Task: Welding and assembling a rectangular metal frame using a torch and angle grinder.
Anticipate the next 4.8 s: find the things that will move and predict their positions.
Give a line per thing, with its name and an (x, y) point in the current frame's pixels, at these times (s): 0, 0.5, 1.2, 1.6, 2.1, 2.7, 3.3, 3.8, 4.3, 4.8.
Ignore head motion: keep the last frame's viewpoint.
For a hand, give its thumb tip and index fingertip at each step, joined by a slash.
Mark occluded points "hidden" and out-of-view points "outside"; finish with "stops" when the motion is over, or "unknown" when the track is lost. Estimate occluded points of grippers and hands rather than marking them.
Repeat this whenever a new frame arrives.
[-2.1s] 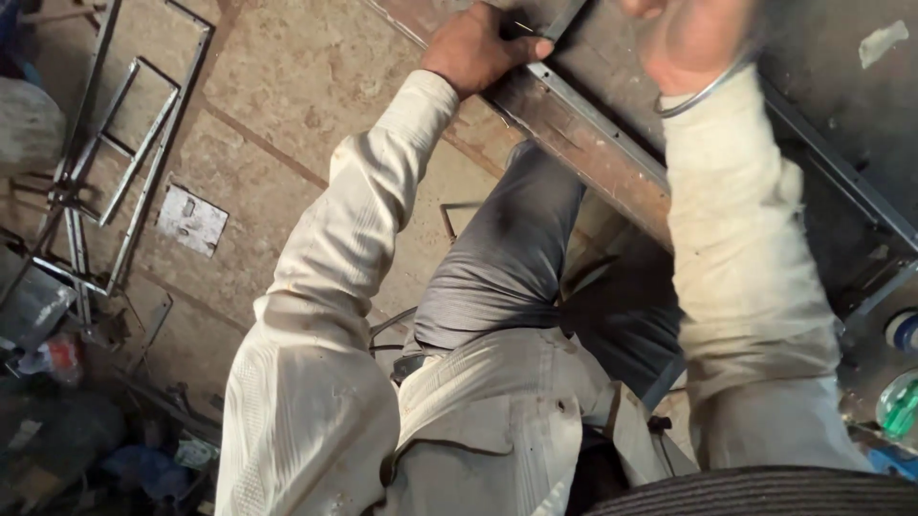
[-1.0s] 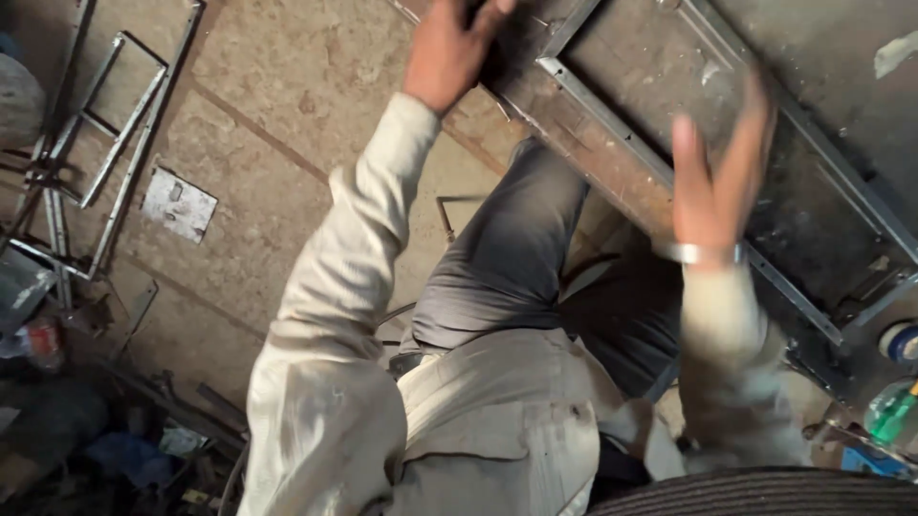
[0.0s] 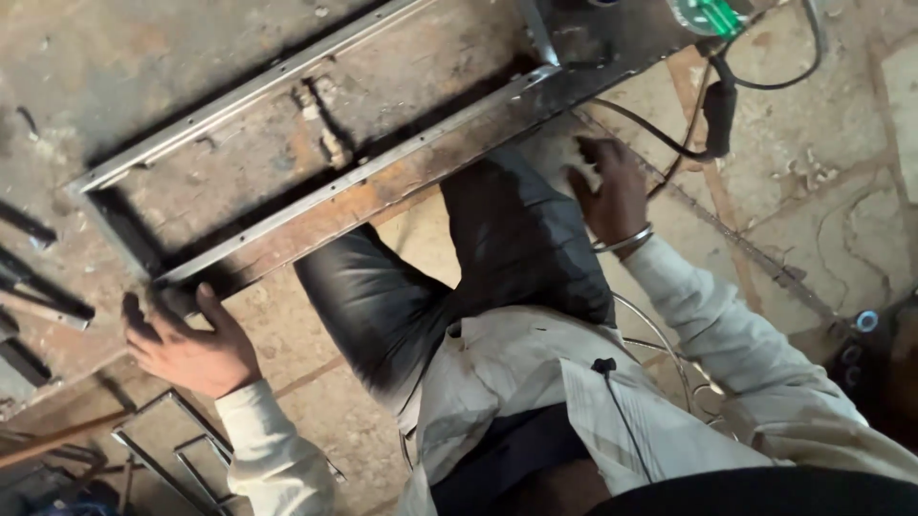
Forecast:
metal-handled hammer: hidden hidden hidden hidden (501, 193) (185, 305) (192, 297) (157, 286) (186, 253) (508, 146)
left hand: (203, 287)/(141, 286) (223, 281)/(159, 279) (273, 250)/(232, 247) (265, 276)/(211, 271) (165, 281)/(195, 289) (177, 260)/(205, 264) (179, 245)/(185, 256) (161, 221)/(148, 236) (157, 224)/(145, 243) (158, 241)/(96, 228)
right hand: (568, 171)/(579, 139) (518, 46)/(531, 30) (577, 66)/(600, 46) outside (450, 169)/(438, 149) (324, 259)/(317, 230) (302, 254)/(311, 228) (253, 235)/(250, 205) (261, 220)/(270, 188) (554, 181)/(559, 174)

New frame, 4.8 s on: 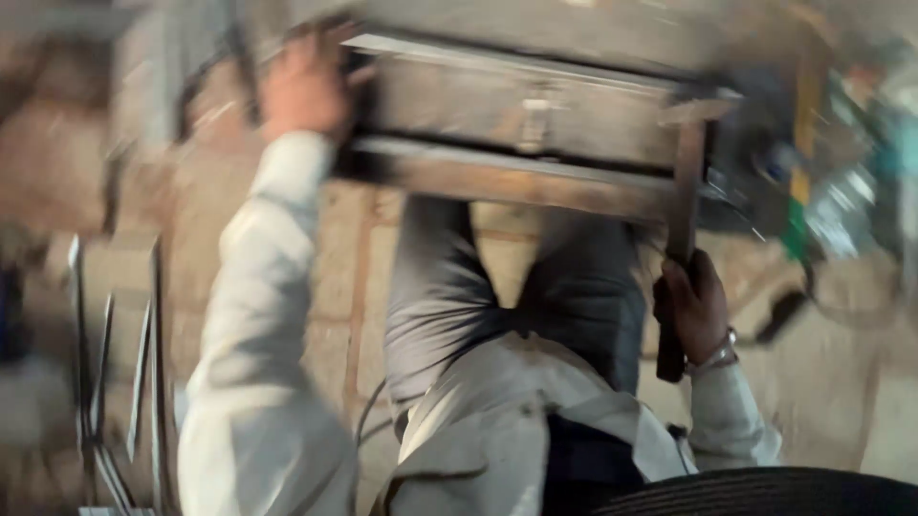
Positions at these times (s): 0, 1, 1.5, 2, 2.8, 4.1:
metal-handled hammer: (686, 208) hidden hidden (761, 208) stops
welding torch: (782, 312) (788, 317) (784, 367) (629, 154) (481, 110) (471, 98)
left hand: (369, 73)/(340, 27) (368, 82)/(338, 67) unknown
right hand: (669, 262)/(668, 262) (776, 318)/(814, 317) (859, 300)/(867, 282) (619, 220)/(619, 209) (471, 153)/(486, 161) (463, 133)/(479, 146)

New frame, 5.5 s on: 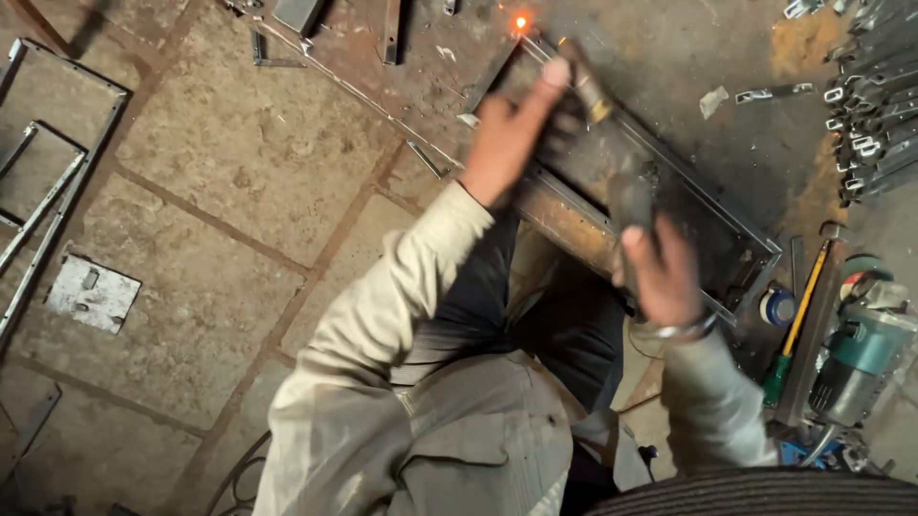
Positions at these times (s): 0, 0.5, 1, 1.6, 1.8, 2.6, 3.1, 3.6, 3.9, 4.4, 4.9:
welding torch: (625, 172) (652, 236) (714, 224) (620, 184) (601, 181) (571, 173) (578, 168) (678, 243) (739, 314) (695, 325) (708, 300)
left hand: (562, 77)/(556, 109) (618, 110)/(656, 138) (596, 164)/(611, 143) (513, 160)/(504, 79) (516, 155)/(501, 82) (365, 249)/(344, 234) (341, 262)/(321, 252) (381, 237)/(365, 221) (584, 255)/(582, 224) (704, 232)/(724, 187) (705, 248)/(722, 208)
right hand: (633, 226)/(623, 227) (647, 284)/(627, 263) (709, 286)/(676, 257) (629, 225)/(621, 222) (610, 219)/(603, 218) (585, 210)/(585, 223) (587, 206)/(588, 222) (680, 277)/(669, 267) (732, 348)/(697, 335) (689, 354)/(666, 350) (708, 322)/(688, 319)

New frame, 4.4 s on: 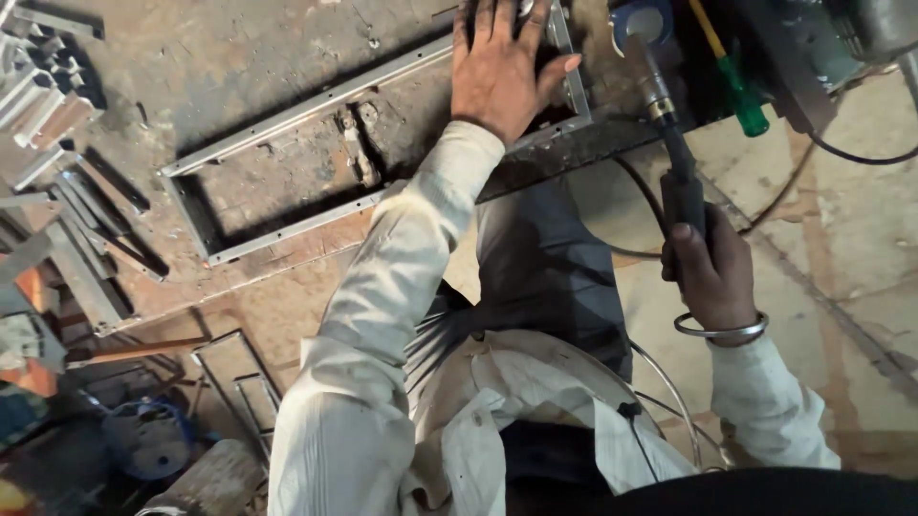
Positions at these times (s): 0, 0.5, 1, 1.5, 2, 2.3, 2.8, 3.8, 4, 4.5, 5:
welding torch: (678, 165) (655, 130) (678, 109) (678, 102) (690, 104) (711, 146) (692, 195) (626, 213) (660, 203) (668, 209) (662, 219)
left hand: (576, 59)/outside (587, 81)/(563, 10) (505, 233)/(496, 192) (444, 261)/(431, 231) (439, 262)/(426, 236) (507, 232)/(502, 193) (596, 152)/(599, 87) (534, 156)/(537, 102) (542, 156)/(544, 98) (584, 149)/(588, 86) (511, 219)/(511, 185)
right hand: (681, 220)/(675, 220) (661, 168)/(662, 167) (686, 150)/(696, 180) (689, 142)/(703, 169) (693, 143)/(707, 173) (710, 189)/(708, 213) (695, 237)/(687, 249) (646, 256)/(656, 232) (656, 240)/(652, 240) (671, 243)/(666, 238) (672, 257)/(670, 267)

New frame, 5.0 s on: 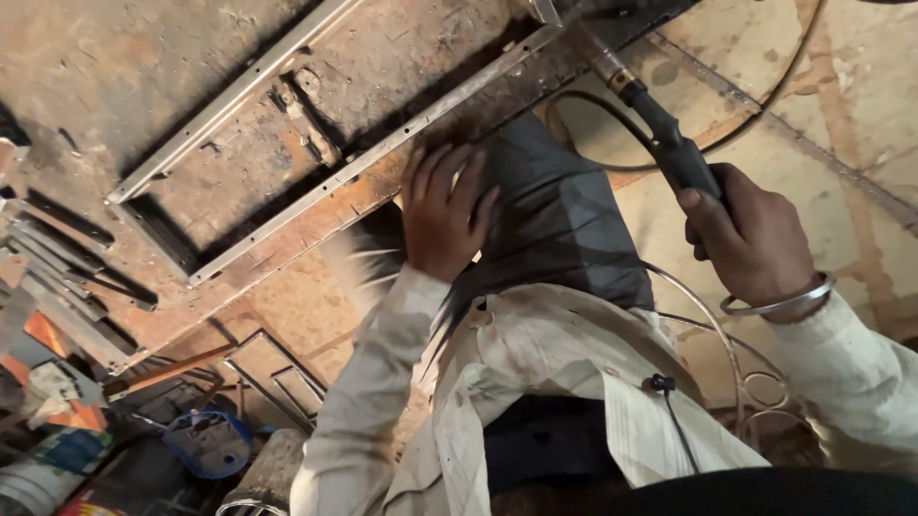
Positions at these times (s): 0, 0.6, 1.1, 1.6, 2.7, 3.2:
welding torch: (671, 146) (679, 141) (687, 136) (717, 126) (609, 89) outside
left hand: (495, 189)/(483, 153) (449, 233)/(436, 211) (441, 231)/(428, 213) (439, 234)/(427, 215) (367, 286)/(354, 268) (381, 273)/(369, 258)
right hand: (688, 192)/(693, 199) (687, 188)/(699, 208) (694, 184)/(702, 203) (710, 177)/(710, 188) (647, 141)/(655, 153) (715, 37)/(742, 80)

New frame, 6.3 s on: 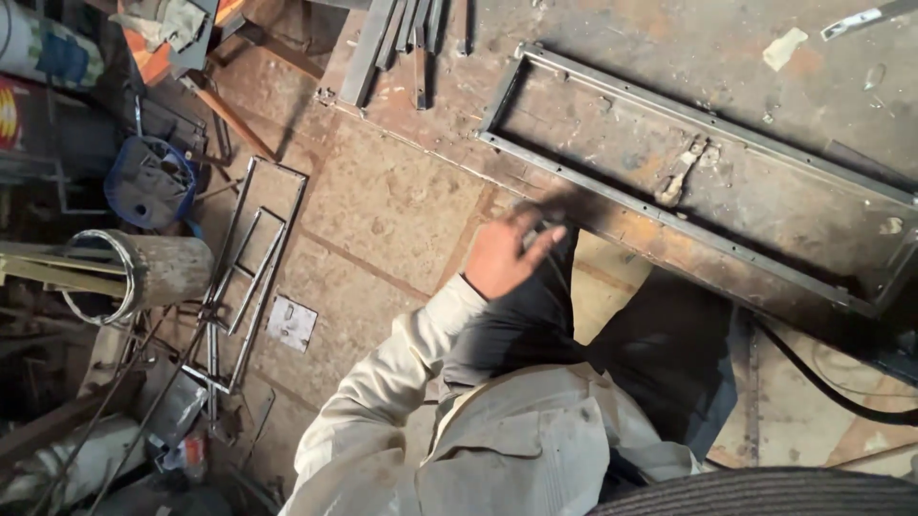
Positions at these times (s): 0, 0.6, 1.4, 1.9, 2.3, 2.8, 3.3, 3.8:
short metal bar: (463, 26) outside (724, 242) (693, 212) (689, 212) (683, 217) (697, 191) (696, 202)
left hand: (560, 232)/(550, 214) (469, 2)/(460, 8) (689, 278)/(677, 287) (663, 298)/(658, 299) (634, 309)/(629, 313) (645, 272)/(639, 265) (697, 222)/(653, 195) (699, 229)/(660, 204)

